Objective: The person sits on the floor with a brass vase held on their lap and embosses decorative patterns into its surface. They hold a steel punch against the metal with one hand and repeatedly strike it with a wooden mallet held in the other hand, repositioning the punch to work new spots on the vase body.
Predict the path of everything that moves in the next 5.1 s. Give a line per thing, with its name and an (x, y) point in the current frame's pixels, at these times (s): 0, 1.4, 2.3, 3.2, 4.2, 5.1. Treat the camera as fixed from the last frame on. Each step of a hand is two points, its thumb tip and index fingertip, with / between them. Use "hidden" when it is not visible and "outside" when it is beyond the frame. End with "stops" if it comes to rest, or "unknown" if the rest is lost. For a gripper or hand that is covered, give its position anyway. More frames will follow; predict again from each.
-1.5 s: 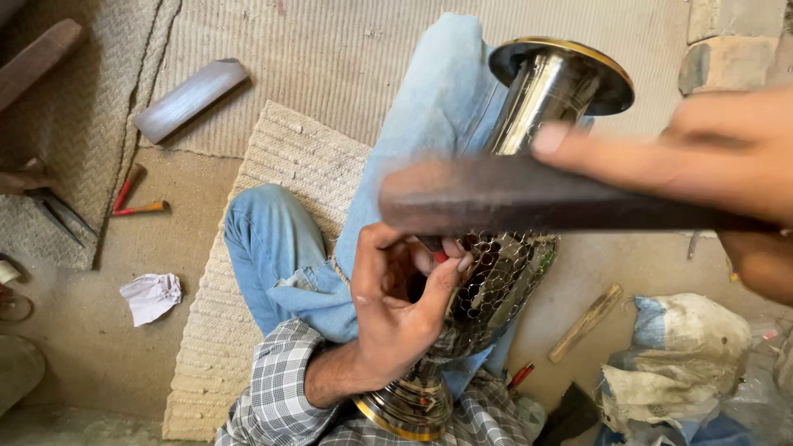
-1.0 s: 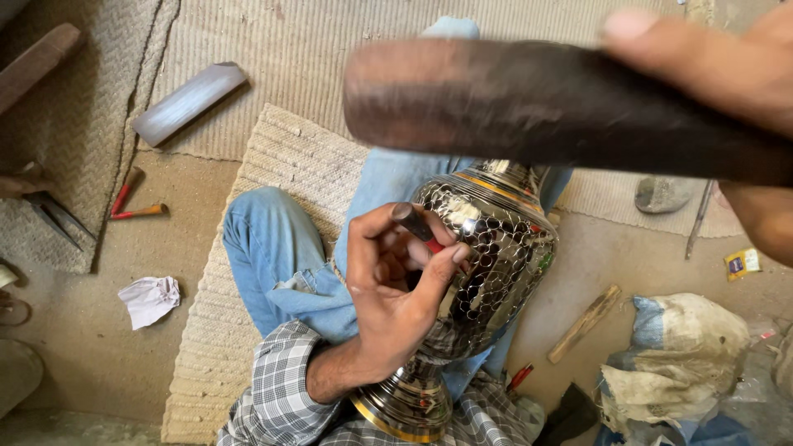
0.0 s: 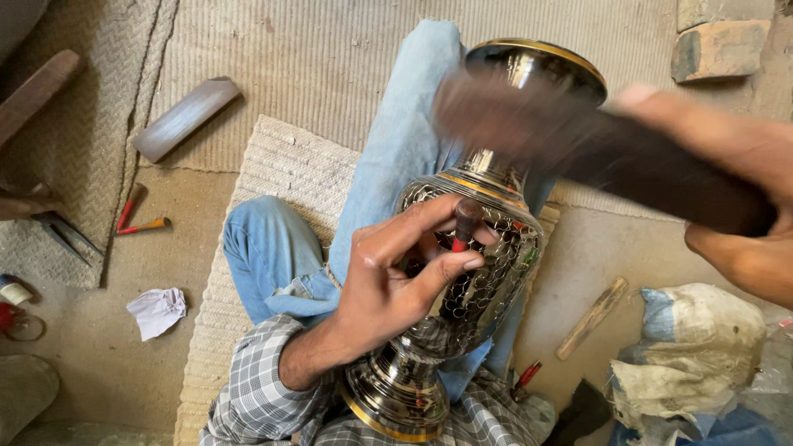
dark wooden mallet: (607, 155) (713, 278) (607, 133) (611, 68) (621, 241) (553, 174)
steel punch with red band: (463, 232) (550, 285) (461, 205) (468, 206) (496, 274) (407, 227)
left hand: (473, 258)/(468, 196) (514, 300)/(575, 264) (481, 223)/(454, 162) (486, 234)/(467, 165) (481, 296)/(509, 251) (428, 250)/(404, 202)
right hand: (698, 227)/(628, 135) (683, 315)/(693, 280) (763, 149)/(639, 70) (769, 169)/(643, 60) (661, 279)/(682, 228) (645, 222)/(598, 152)

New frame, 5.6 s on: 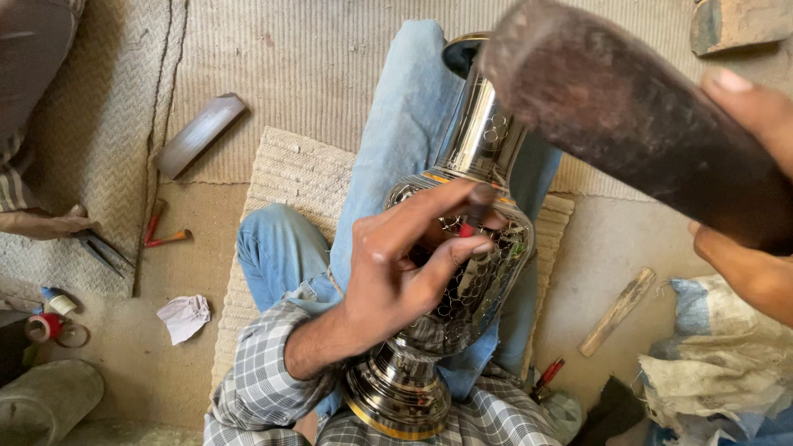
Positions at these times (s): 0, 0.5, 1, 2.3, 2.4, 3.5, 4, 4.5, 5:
dark wooden mallet: (644, 124) (677, 262) (714, 382) (652, 399) (658, 403) (634, 285) (623, 175) (600, 235) (688, 277)
steel punch with red band: (472, 216) (544, 265) (551, 323) (527, 304) (525, 306) (547, 285) (458, 250) (488, 264) (549, 290)
left hand: (474, 241)/(475, 188) (516, 283)/(561, 244) (520, 321)/(584, 312) (466, 276)/(560, 302) (465, 282)/(558, 305) (536, 279)/(575, 262) (481, 264)/(454, 235) (496, 270)/(490, 240) (517, 295)/(569, 272)
right hand: (713, 218)/(650, 153) (686, 307)/(715, 257) (664, 350)/(691, 366) (616, 375)/(648, 366) (629, 382)/(666, 371) (652, 344)/(665, 308) (696, 259)/(685, 194) (696, 272)/(662, 230) (653, 347)/(669, 321)

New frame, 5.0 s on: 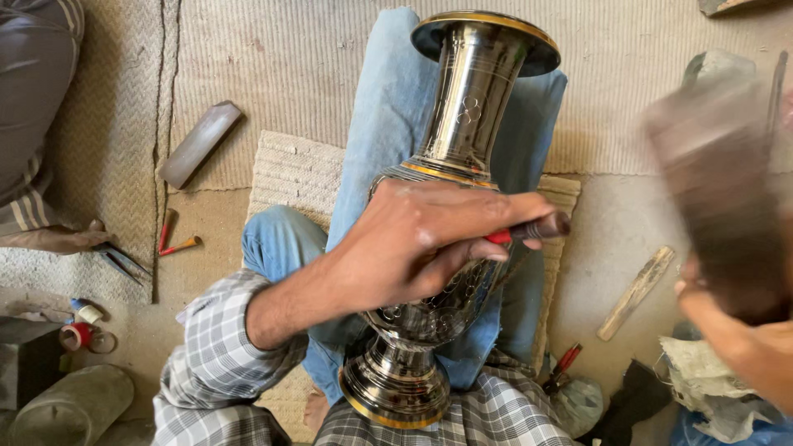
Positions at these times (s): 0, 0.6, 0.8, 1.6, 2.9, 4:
dark wooden mallet: (719, 198) (694, 326) (643, 286) (647, 306) (635, 223) (590, 94)
steel punch with red band: (525, 230) (535, 287) (538, 266) (548, 270) (512, 226) (396, 255)
left hand: (490, 246)/(543, 199) (487, 286)/(572, 278) (503, 279)/(581, 256) (511, 274)/(596, 267) (471, 238)/(530, 197) (433, 267)/(384, 236)
right hand: (687, 294)/(702, 257) (601, 320)/(642, 309) (585, 323)/(650, 293) (584, 321)/(652, 304) (644, 280)/(689, 225) (676, 214)/(681, 132)

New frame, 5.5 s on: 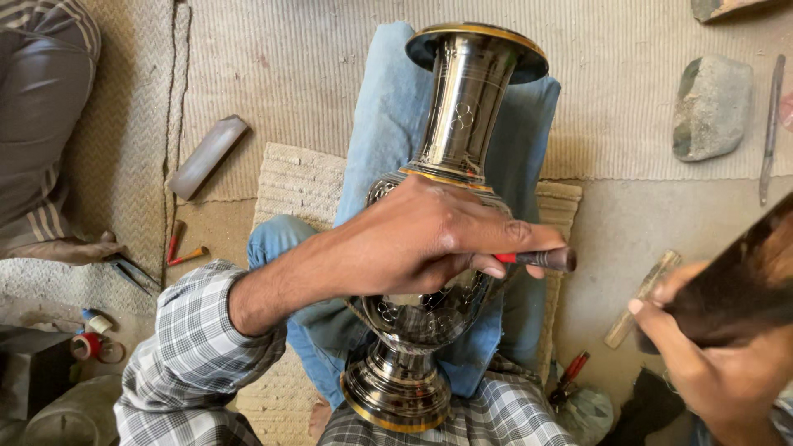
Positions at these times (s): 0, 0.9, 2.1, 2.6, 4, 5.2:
dark wooden mallet: (731, 282) (579, 401) (582, 373) (510, 385) (491, 291) (520, 285)
steel punch with red band: (533, 258) (454, 356) (399, 269) (321, 363) (379, 314) (452, 315)
left hand: (467, 258)/(559, 228) (424, 347)/(476, 358) (393, 289)/(401, 275) (341, 368)/(312, 345) (402, 317)/(365, 301) (442, 321)/(468, 298)
right hand: (642, 299)/(668, 297) (525, 370)/(552, 368) (502, 358)/(575, 353) (439, 377)/(463, 367) (555, 337)/(562, 301) (556, 336)/(576, 284)

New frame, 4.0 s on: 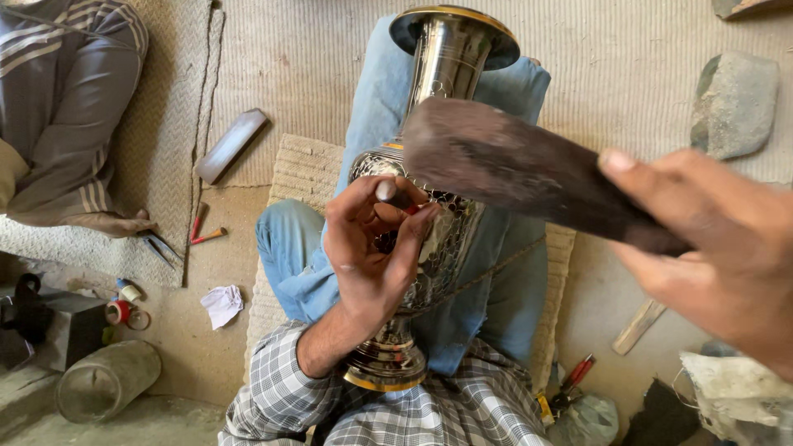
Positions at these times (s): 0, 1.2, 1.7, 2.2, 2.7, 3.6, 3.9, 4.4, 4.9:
dark wooden mallet: (539, 173) (577, 176) (651, 200) (636, 265) (615, 189) (555, 132) (551, 176) (595, 160) (608, 186)
steel punch with red band: (399, 201) (489, 190) (511, 207) (525, 247) (451, 183) (434, 190) (430, 211) (474, 190) (489, 204)
left hand: (428, 212)/(380, 177) (477, 208)/(510, 154) (475, 226)/(532, 182) (490, 246)/(565, 231) (453, 208)/(450, 154) (446, 204)/(428, 173) (446, 210)/(413, 189) (473, 205)/(485, 166) (476, 220)/(506, 175)
right hand: (628, 233)/(642, 153) (626, 245)/(658, 148) (595, 272)/(673, 196) (579, 304)/(637, 261) (637, 251)/(703, 195) (686, 204)/(599, 122) (698, 205)/(614, 125) (691, 234)/(646, 150) (661, 265)/(686, 184)

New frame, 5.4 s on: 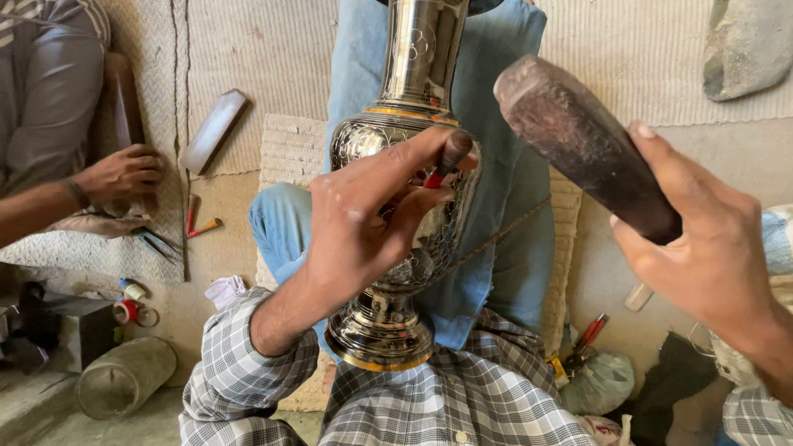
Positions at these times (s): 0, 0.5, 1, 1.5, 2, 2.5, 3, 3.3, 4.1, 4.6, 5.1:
dark wooden mallet: (589, 149) (605, 94) (527, 125) (761, 140) (612, 242) (607, 295) (556, 226) (638, 158) (570, 157) (649, 186) (582, 265)
steel punch with red band: (446, 162) (442, 167) (411, 182) (448, 177) (512, 226) (522, 222) (401, 183) (401, 187) (441, 194) (495, 214) (506, 250)
left hand: (441, 183)/(453, 133) (441, 185)/(447, 146) (425, 190)/(405, 145) (448, 196)/(456, 147) (473, 232)/(540, 212) (495, 224)/(556, 208) (420, 203)/(394, 152) (422, 203)/(392, 155) (450, 203)/(455, 157) (449, 230)/(515, 191) (474, 264)/(540, 238)
right hand: (626, 217)/(644, 131) (631, 198)/(616, 96) (657, 175)/(573, 93) (670, 190)/(687, 188) (578, 276)/(633, 241) (543, 295)/(605, 277) (477, 290)/(505, 262) (570, 258)/(633, 195) (659, 216)/(644, 105) (605, 272)/(644, 202) (556, 307)/(591, 280)

